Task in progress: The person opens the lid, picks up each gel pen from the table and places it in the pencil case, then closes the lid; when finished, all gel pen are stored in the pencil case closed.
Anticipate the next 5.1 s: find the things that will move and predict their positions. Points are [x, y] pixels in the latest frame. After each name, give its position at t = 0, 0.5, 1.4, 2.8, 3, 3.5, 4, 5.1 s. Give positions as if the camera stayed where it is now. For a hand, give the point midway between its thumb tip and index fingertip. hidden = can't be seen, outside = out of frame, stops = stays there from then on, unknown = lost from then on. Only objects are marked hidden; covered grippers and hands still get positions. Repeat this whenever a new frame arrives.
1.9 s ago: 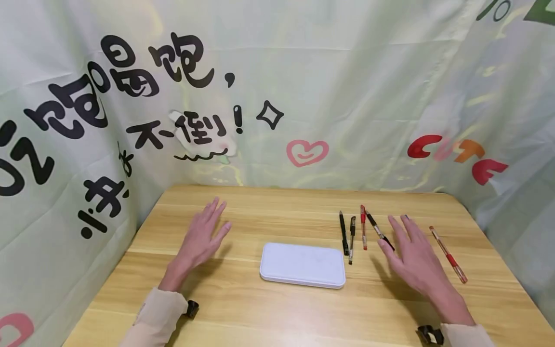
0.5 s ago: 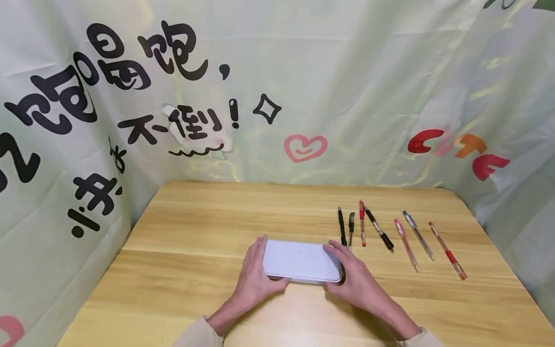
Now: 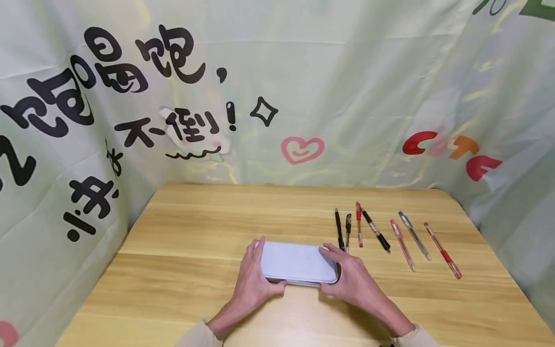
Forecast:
pale lavender pencil case: [299, 263] [296, 264] [294, 251] stops
clear gel pen with red cap: [443, 251] [443, 251] [443, 251] [443, 251] [443, 251] [442, 249] [441, 248] [389, 222]
right hand: [327, 268] [326, 267] [339, 231] [347, 233] [372, 222] [438, 224] [447, 245] [395, 224]

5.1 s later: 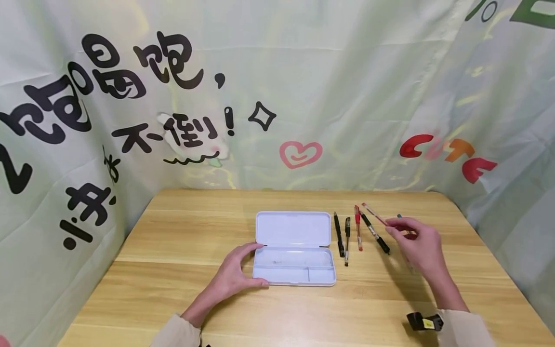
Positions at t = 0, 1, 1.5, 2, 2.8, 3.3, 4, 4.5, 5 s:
clear gel pen with red cap: [388, 225] [296, 244] [286, 259] stops
clear gel pen with blue cap: [413, 239] [413, 239] [413, 239] [413, 239] [413, 239] [413, 237] [413, 235] [404, 222] [353, 218]
right hand: [394, 226] [303, 248] [292, 261] [291, 262] [354, 219] [406, 218] [421, 239] [412, 226] [363, 223]

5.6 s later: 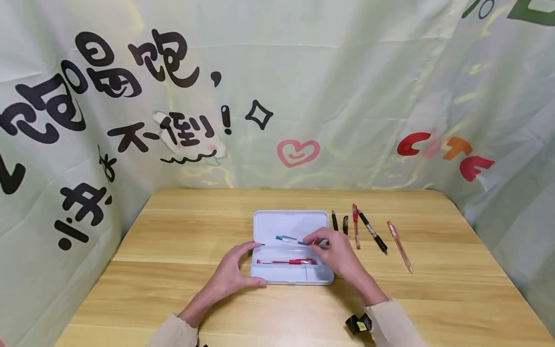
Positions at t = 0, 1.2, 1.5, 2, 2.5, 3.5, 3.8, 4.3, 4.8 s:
clear gel pen with blue cap: [302, 242] [288, 259] stops
pink gel pen: [400, 246] [400, 246] [400, 246] [400, 243] [400, 241] [359, 225] [333, 229] [304, 241] [292, 251]
right hand: [311, 247] [314, 246] [337, 230] [386, 222] [401, 239] [361, 227] [338, 234] [309, 246] [298, 254]

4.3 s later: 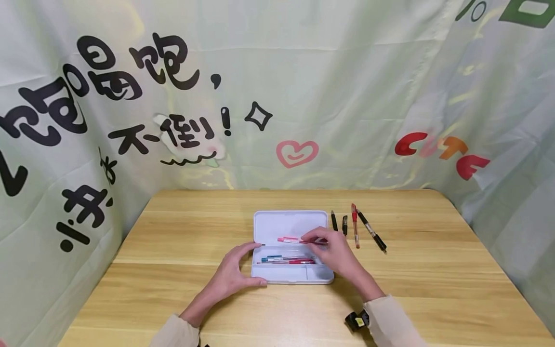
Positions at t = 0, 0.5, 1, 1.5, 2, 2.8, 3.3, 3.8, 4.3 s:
pink gel pen: [304, 241] [293, 251] stops
black and clear retractable pen: [372, 231] [372, 231] [372, 231] [372, 231] [372, 231] [373, 231] [370, 222] [343, 221] [312, 235]
right hand: [309, 245] [298, 253] [298, 253] [337, 226] [376, 218] [381, 236] [378, 226] [352, 224] [322, 241]

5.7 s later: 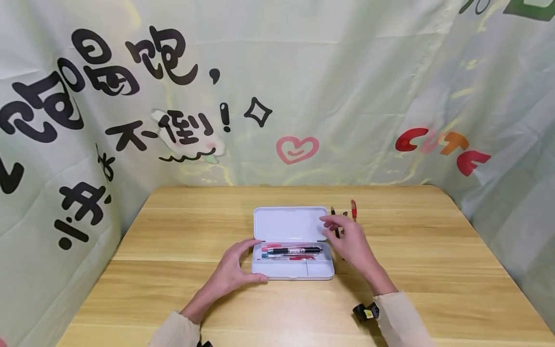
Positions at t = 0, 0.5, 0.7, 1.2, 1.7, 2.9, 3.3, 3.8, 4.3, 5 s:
clear gel pen with red cap: [355, 220] [355, 220] [356, 222] [356, 224] [349, 215] [291, 251] [290, 256] stops
clear gel pen with black cap: [345, 236] [345, 236] [345, 236] [345, 236] [345, 236] [345, 236] [345, 236] [345, 236] [345, 236] [356, 233]
right hand: [327, 227] [358, 219] [361, 223] [366, 233] [361, 223] [310, 257] [310, 256] [331, 232] [353, 224] [360, 232]

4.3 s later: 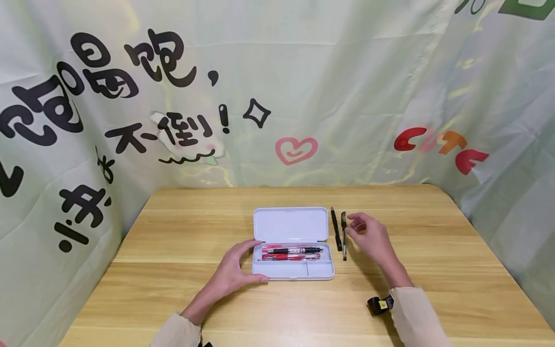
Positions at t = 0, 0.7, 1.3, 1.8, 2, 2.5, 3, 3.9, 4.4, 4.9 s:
clear gel pen with black cap: [344, 236] [355, 233] [336, 219] [305, 234] [298, 241] [295, 245] stops
right hand: [353, 224] [359, 232] [343, 222] [316, 237] [308, 244] [306, 247] [322, 234] [346, 236] [354, 231] [340, 228]

